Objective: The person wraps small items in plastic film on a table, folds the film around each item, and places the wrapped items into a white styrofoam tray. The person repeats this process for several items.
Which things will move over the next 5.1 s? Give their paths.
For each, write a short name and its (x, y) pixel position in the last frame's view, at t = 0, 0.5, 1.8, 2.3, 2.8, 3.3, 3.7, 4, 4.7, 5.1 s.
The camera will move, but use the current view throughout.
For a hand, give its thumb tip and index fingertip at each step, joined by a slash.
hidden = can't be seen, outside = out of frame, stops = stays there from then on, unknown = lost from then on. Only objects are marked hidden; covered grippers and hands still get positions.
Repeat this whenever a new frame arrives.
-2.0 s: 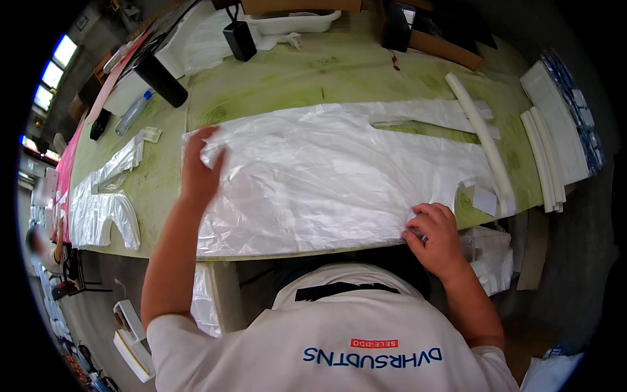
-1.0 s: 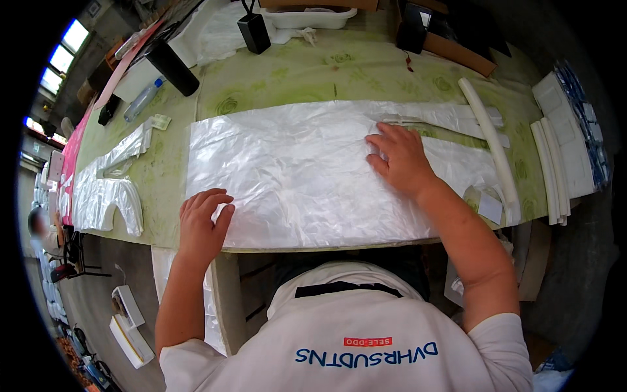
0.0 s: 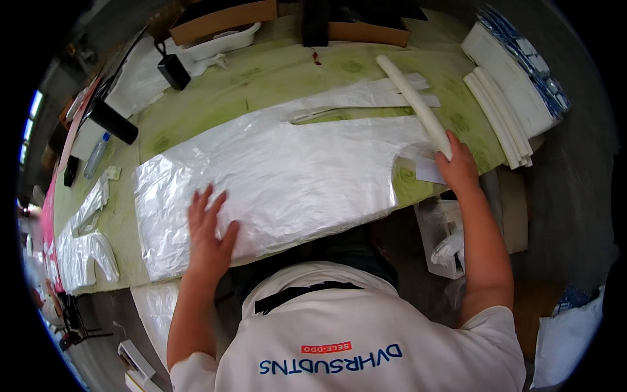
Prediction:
cream-white rolling tube: (416, 104) (328, 180) (321, 154) (278, 186) (278, 186) (278, 186) (278, 186) (278, 186) (316, 173) (306, 183)
left hand: (230, 227)/(222, 198) (268, 222)/(254, 190) (271, 214)/(252, 178) (272, 222)/(254, 184) (269, 226)/(252, 188) (270, 223)/(253, 189) (270, 222)/(254, 188) (236, 191)/(222, 162) (234, 157)/(218, 133) (220, 226)/(205, 189)
right hand: (443, 154)/(452, 132) (387, 235)/(389, 207) (369, 230)/(378, 198) (363, 129)/(363, 107) (344, 67)/(343, 65) (380, 82)/(379, 76) (431, 75)/(435, 57) (354, 251)/(344, 221) (344, 259)/(345, 222) (332, 261)/(333, 225)

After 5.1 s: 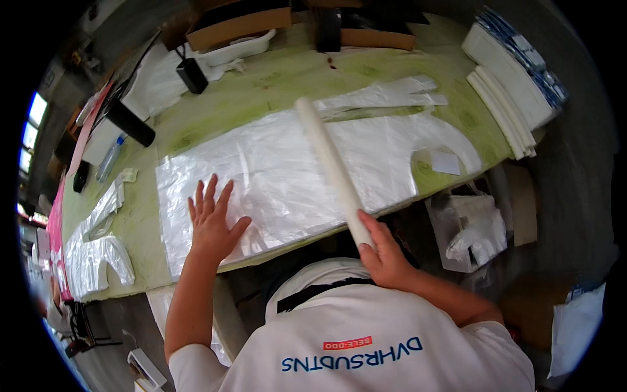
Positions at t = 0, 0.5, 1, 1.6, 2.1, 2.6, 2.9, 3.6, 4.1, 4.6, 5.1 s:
cream-white rolling tube: (335, 173) (326, 182) (324, 181) (322, 183) (322, 183) (320, 182) (320, 183) (315, 181) (300, 189) (285, 195) (286, 194)
thin translucent plastic sheet: (299, 181) (299, 181) (299, 181) (297, 186) (269, 192) (273, 183) (284, 185) (284, 183) (278, 190) (275, 195) (279, 190)
left hand: (245, 221)/(230, 185) (254, 234)/(238, 200) (339, 199)/(322, 160) (254, 183)/(226, 158) (191, 190)/(189, 181) (216, 149)/(206, 140) (294, 185)/(289, 162) (307, 211)/(297, 173) (306, 184)/(303, 164) (302, 209)/(299, 177) (273, 205)/(278, 181)
right hand: (360, 249)/(360, 213) (387, 223)/(397, 188) (382, 192)/(377, 159) (375, 232)/(368, 223) (388, 231)/(383, 224) (358, 257)/(351, 252) (358, 259)/(351, 253) (331, 249)/(323, 229) (336, 222)/(332, 200) (330, 140)/(343, 120) (281, 231)/(264, 213)

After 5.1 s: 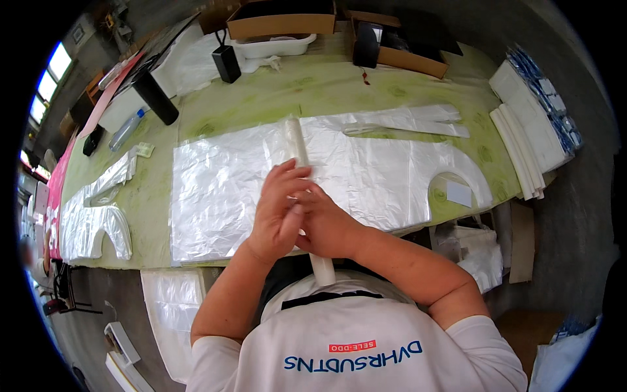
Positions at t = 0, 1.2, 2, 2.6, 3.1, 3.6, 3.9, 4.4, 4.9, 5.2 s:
cream-white rolling tube: (307, 199) (227, 206) (234, 214) (246, 219) (248, 217) (245, 214) (245, 211) (214, 209) (261, 221) (294, 228)
thin translucent plastic sheet: (297, 194) (227, 193) (233, 200) (242, 201) (243, 197) (244, 193) (245, 189) (215, 193) (257, 202) (291, 207)
left hand: (295, 208)/(305, 186) (234, 247)/(237, 212) (241, 236)/(231, 205) (220, 253)/(215, 235) (232, 249)/(232, 227) (229, 258)/(228, 240) (246, 242)/(247, 224) (229, 246)/(219, 212) (267, 241)/(249, 209) (306, 249)/(289, 214)
right hand: (295, 234)/(282, 214) (307, 293)/(295, 289) (318, 284)/(308, 280) (314, 285)/(305, 282) (282, 293)/(260, 278) (263, 297)/(243, 276) (253, 290)/(242, 274) (283, 299)/(274, 294) (300, 273)/(291, 238) (317, 265)/(317, 227)

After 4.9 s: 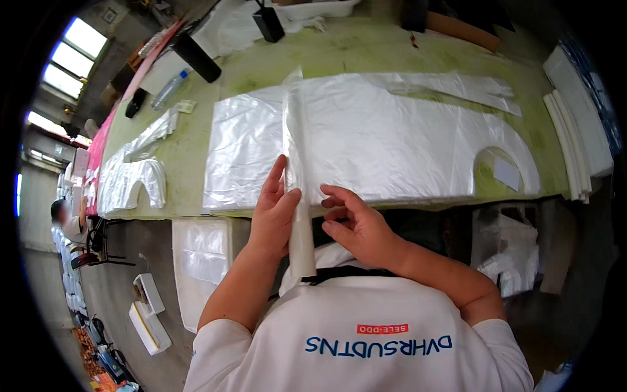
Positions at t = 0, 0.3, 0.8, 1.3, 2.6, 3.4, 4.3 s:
cream-white rolling tube: (297, 176) (331, 187) (337, 191) (379, 191) (391, 196) (395, 192) (442, 285)
thin translucent plastic sheet: (295, 157) (328, 165) (331, 170) (368, 172) (375, 181) (377, 174) (360, 160)
left hand: (297, 194)/(283, 161) (336, 206)/(324, 169) (342, 201)/(326, 168) (384, 226)/(375, 187) (356, 122)/(345, 126) (342, 106)/(347, 108) (337, 96)/(333, 91)
right hand: (326, 230)/(321, 192) (345, 224)/(351, 185) (354, 217)/(349, 191) (401, 235)/(396, 203) (428, 262)/(426, 230) (420, 247)/(420, 208) (459, 338)/(461, 317)

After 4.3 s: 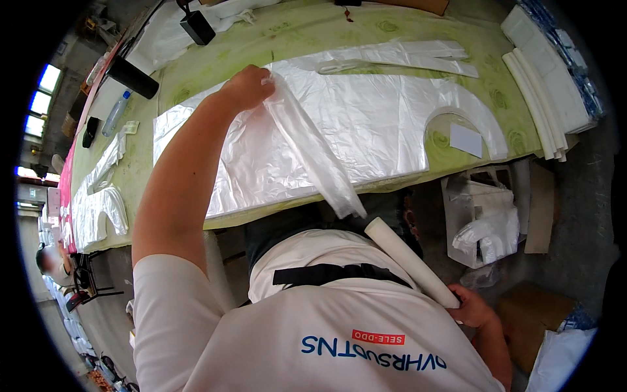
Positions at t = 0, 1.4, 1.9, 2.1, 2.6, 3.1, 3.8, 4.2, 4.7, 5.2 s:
cream-white rolling tube: (413, 265) (362, 91) stops
thin translucent plastic sheet: (310, 147) (318, 170) (318, 169) (317, 166) (318, 142) (320, 136) (334, 182) (345, 175) (346, 170) (348, 162)
left hand: (270, 87)/(266, 82) (308, 200)/(334, 173) (308, 202)/(318, 177) (307, 200)/(319, 169) (307, 188)/(287, 137) (326, 182)/(319, 127) (307, 213)/(342, 173) (315, 201)/(348, 168) (325, 190)/(348, 162) (327, 182)/(333, 155)
right hand: (442, 317)/(441, 294) (367, 190)/(346, 163) (346, 197)/(328, 184) (343, 194)/(329, 184) (326, 164)/(328, 161) (325, 156)/(337, 136) (341, 215)/(349, 190) (349, 213)/(359, 189) (359, 213)/(365, 189) (363, 185)/(368, 176)

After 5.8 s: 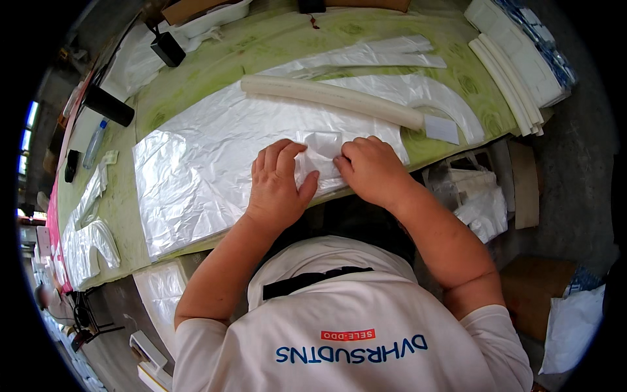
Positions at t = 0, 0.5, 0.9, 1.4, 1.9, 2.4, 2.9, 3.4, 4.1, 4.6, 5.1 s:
thin translucent plastic sheet: (321, 160) (307, 170) (304, 167) (303, 161) (304, 182) (306, 240) (307, 244) (163, 321) (218, 343) (212, 346) hidden
left hand: (308, 173)/(296, 141) (300, 195)/(278, 140) (295, 187)/(275, 138) (316, 188)/(312, 148) (302, 223)/(308, 215) (299, 233)/(298, 219) (299, 246)/(301, 236) (162, 329)/(157, 320) (212, 349)/(210, 341) (188, 346)/(183, 340) outside
right hand: (338, 164)/(348, 164) (328, 181)/(335, 176) (325, 173)/(333, 171) (321, 162)/(324, 147) (326, 186)/(314, 160) (317, 221)/(315, 215) (317, 224)/(309, 205) (310, 221)/(301, 213) (302, 228)/(294, 223) (304, 226)/(296, 221) (309, 241)/(303, 232)

